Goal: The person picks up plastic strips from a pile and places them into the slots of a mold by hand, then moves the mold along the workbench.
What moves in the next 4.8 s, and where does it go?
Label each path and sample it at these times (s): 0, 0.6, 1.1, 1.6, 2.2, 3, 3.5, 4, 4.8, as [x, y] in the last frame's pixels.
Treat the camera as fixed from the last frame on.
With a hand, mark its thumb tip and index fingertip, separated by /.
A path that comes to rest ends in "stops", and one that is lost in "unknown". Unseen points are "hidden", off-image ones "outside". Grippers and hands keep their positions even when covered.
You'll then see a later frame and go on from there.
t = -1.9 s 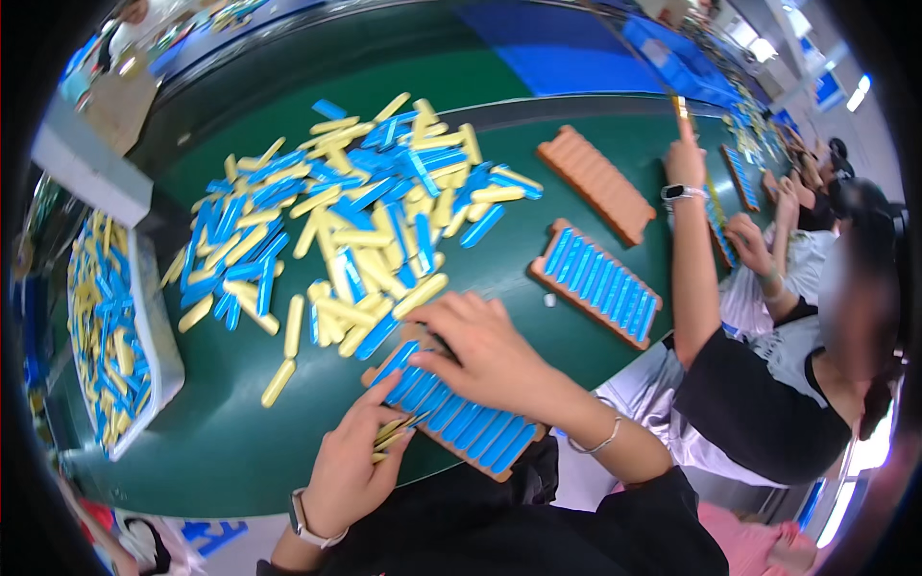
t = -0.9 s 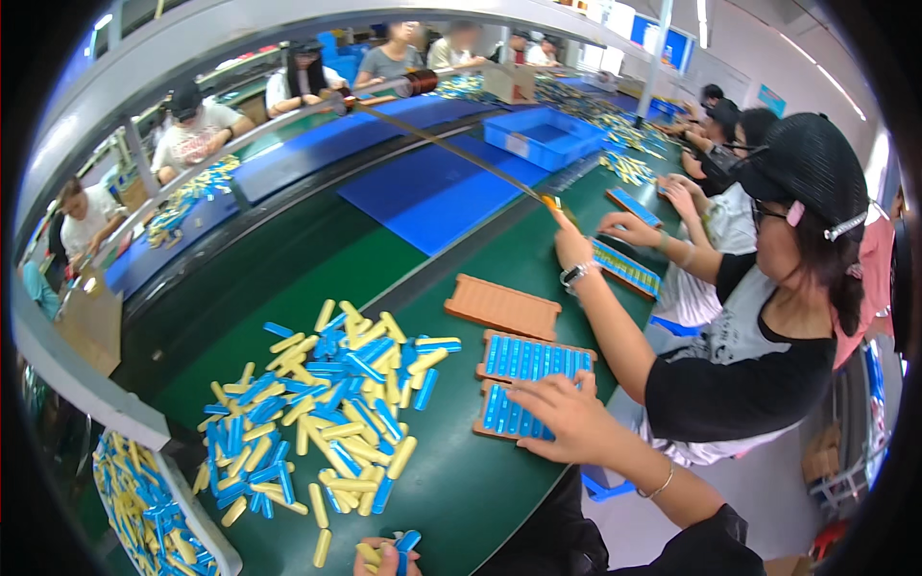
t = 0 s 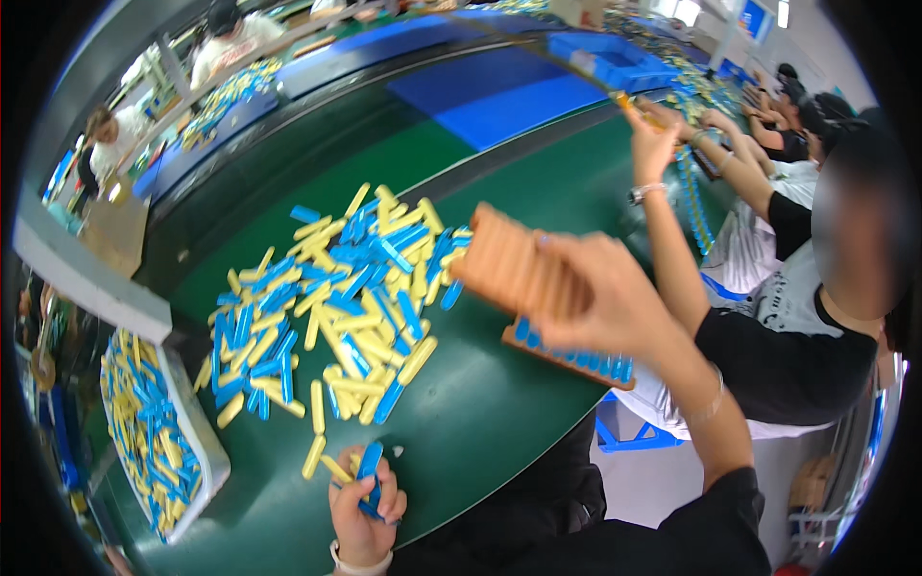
orange slotted mold: [521, 271] [478, 423] stops
bunch of blue and yellow plastic strips: [357, 472] [456, 496] [463, 490] [453, 485] stops
blue plastic strip: hidden [488, 480] [534, 465] [588, 424] [543, 441] [540, 453] [540, 444] stops
left hand: [360, 472]/[361, 454] [485, 493]/[479, 489] [484, 481]/[489, 477] [477, 479]/[480, 471] [469, 478]/[475, 476] [471, 476]/[476, 467] [475, 474]/[480, 464] unknown
right hand: [544, 326]/[549, 243] [493, 489]/[489, 471] [534, 467]/[534, 454] [584, 423]/[585, 412] [544, 444]/[556, 395] [562, 463]/[562, 457] [550, 482]/[547, 462] [557, 477]/[552, 458] [550, 439]/[533, 438]

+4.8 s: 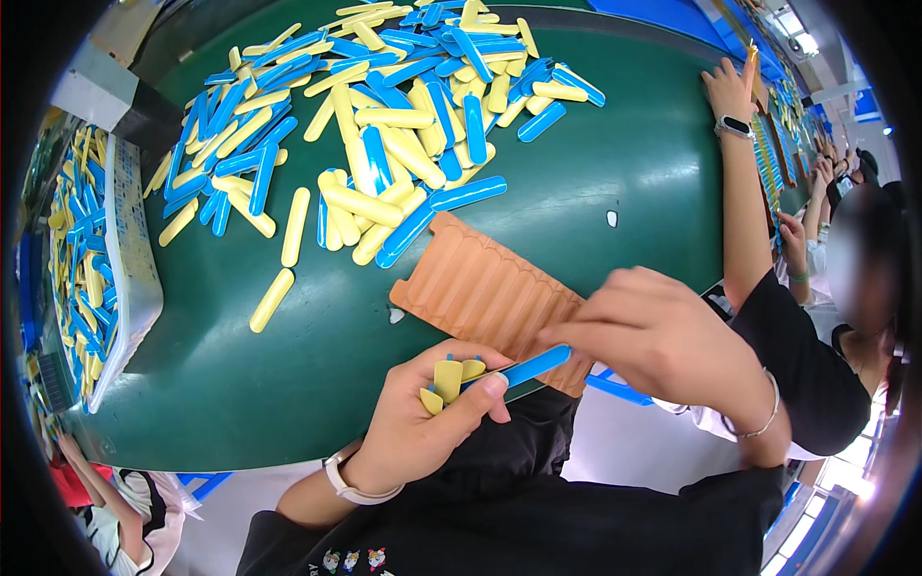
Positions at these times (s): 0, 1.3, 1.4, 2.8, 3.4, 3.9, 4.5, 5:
bunch of blue and yellow plastic strips: [451, 382] [450, 399] [451, 400] [487, 411] [463, 407] [459, 407] [456, 397] [442, 398]
blue plastic strip: [532, 367] [568, 348] stops
blue and yellow plastic strip: hidden hidden hidden [537, 440] [553, 312] [534, 332] stops
blue plastic strip: hidden hidden hidden hidden hidden hidden [556, 295] [520, 317]
left hand: [497, 382]/[505, 362] [492, 397]/[492, 386] [493, 398]/[491, 389] [504, 399]/[519, 415] [483, 408]/[497, 355] [481, 408]/[485, 365] [475, 386]/[476, 343] [482, 405]/[466, 373]
right hand: [596, 357]/[577, 348] [578, 341]/[598, 310] [577, 343]/[595, 311] [552, 438]/[545, 421] [553, 310]/[565, 276] [561, 300]/[567, 267] [590, 277]/[587, 272] [523, 378]/[523, 339]

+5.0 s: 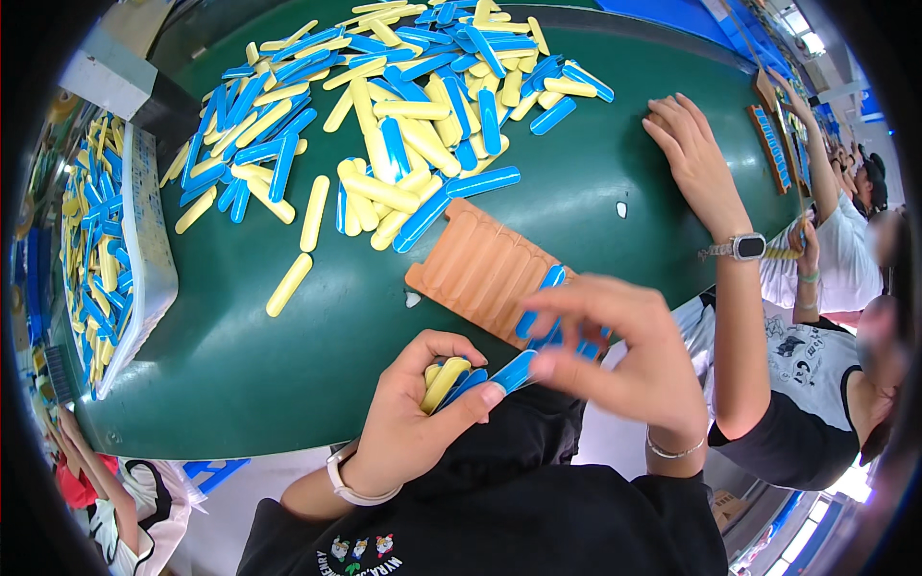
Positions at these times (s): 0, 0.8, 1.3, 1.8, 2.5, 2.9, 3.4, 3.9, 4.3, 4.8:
bunch of blue and yellow plastic strips: [455, 384] [416, 354] [426, 376] [435, 369] [428, 349] [413, 340] [417, 349] [383, 338] [397, 336] [424, 349]
blue plastic strip: [511, 374] [516, 298] stops
blue plastic strip: hidden hidden hidden [465, 350] [451, 332] [430, 322] [437, 330] [401, 328] [417, 323] [530, 273]
left hand: [495, 391]/[479, 360] [427, 351]/[415, 326] [445, 377]/[446, 347] [460, 369]/[462, 344] [450, 344]/[450, 320] [434, 340]/[431, 314] [433, 345]/[433, 320] [395, 336]/[405, 315] [415, 339]/[416, 315] [443, 341]/[458, 304]
right hand: [535, 363]/[536, 324] [508, 456]/[446, 433] [541, 427]/[531, 392] [532, 338]/[548, 304] [523, 344]/[532, 294] [558, 334]/[551, 293] [552, 359]/[553, 320] [541, 372]/[555, 315] [513, 368]/[527, 314] [548, 266]/[551, 246]

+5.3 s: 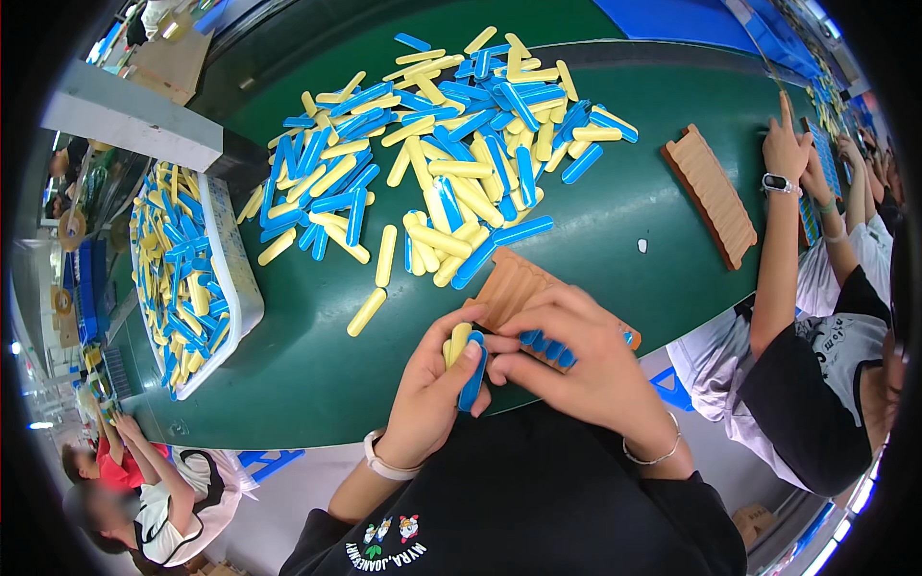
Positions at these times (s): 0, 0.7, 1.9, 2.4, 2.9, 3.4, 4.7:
bunch of blue and yellow plastic strips: [465, 360] [457, 362] [430, 346] [444, 348] [462, 349] [474, 361] [513, 403]
blue plastic strip: hidden [489, 345] [487, 316] [533, 283] hidden hidden hidden
left hand: [475, 345]/[485, 314] [462, 328]/[474, 313] [464, 324]/[449, 345] [460, 354]/[446, 305] [480, 367]/[454, 282] [491, 339]/[505, 308] [520, 415]/[515, 391]
right hand: [513, 358]/[522, 326] [570, 303]/[571, 291] [544, 292]/[556, 266] [540, 285]/[550, 269] [494, 336]/[509, 316] [542, 278]/[511, 251] [510, 280]/[501, 258]

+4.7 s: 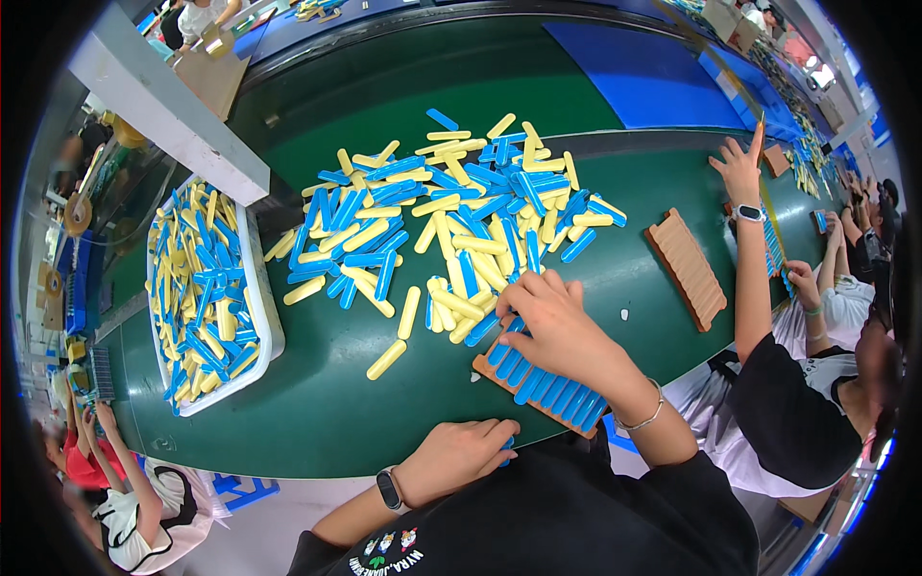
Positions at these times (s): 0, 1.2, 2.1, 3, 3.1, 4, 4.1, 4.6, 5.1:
orange slotted mold: [545, 382] [550, 376] hidden [635, 335] stops
brown slotted mold: [686, 269] [686, 269] [617, 314] [518, 399] [523, 393] [529, 387] stops
bunch of blue and yellow plastic strips: [507, 445] [498, 435] [384, 355] [449, 395] [465, 405] [481, 414] [483, 410] [488, 413] [496, 408]
blue plastic strip: hidden hidden hidden hidden hidden [528, 441] [533, 438] [545, 426] [593, 409]
left hand: [513, 455]/[509, 434] [508, 454]/[507, 429] [401, 345]/[393, 337] [457, 381]/[450, 385] [480, 394]/[473, 398] [497, 397]/[496, 402] [503, 396]/[501, 399] [501, 400]/[504, 401] [503, 410]/[513, 380]
right hand: [510, 339]/[504, 320] [518, 406]/[535, 335] [613, 368]/[650, 303] [524, 437]/[537, 382] [513, 433]/[526, 384] [504, 432]/[496, 415] [505, 425]/[493, 409] [545, 409]/[539, 398] [588, 389]/[587, 382]

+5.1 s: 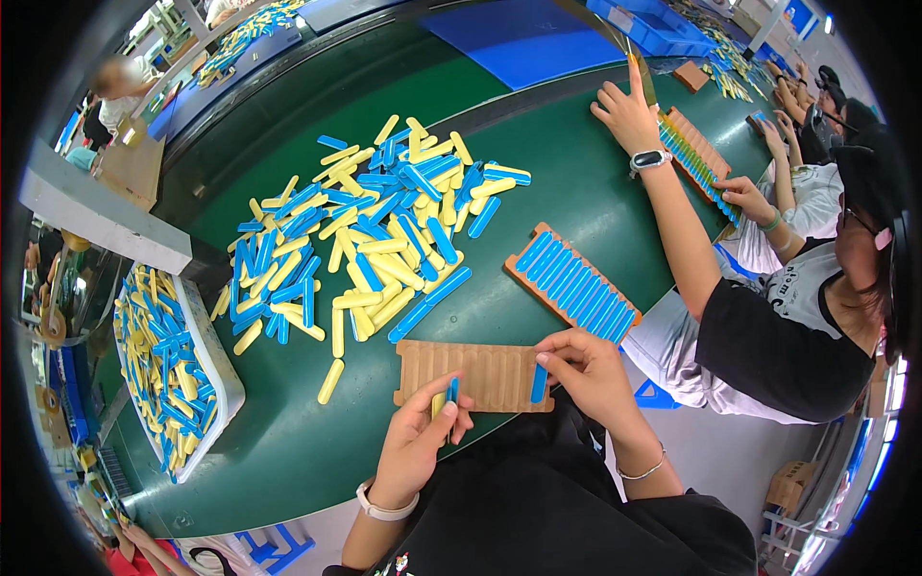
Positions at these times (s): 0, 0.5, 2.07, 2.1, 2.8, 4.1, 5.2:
bunch of blue and yellow plastic strips: [445, 403] [458, 408] [445, 387] [448, 386] [441, 409] [401, 410] hidden
blue plastic strip: hidden hidden hidden hidden [517, 360] [496, 369] [496, 369]
left hand: [450, 403]/[456, 371] [474, 404]/[474, 398] [445, 384]/[458, 382] [450, 384]/[461, 382] [451, 396]/[469, 375] [391, 390]/[426, 390] [423, 387]/[421, 372]
right hand: [540, 360]/[538, 353] [541, 364]/[554, 353] [514, 414]/[521, 400] [506, 420]/[515, 405] [531, 348]/[534, 341] [488, 418]/[485, 401] [463, 407]/[464, 383]

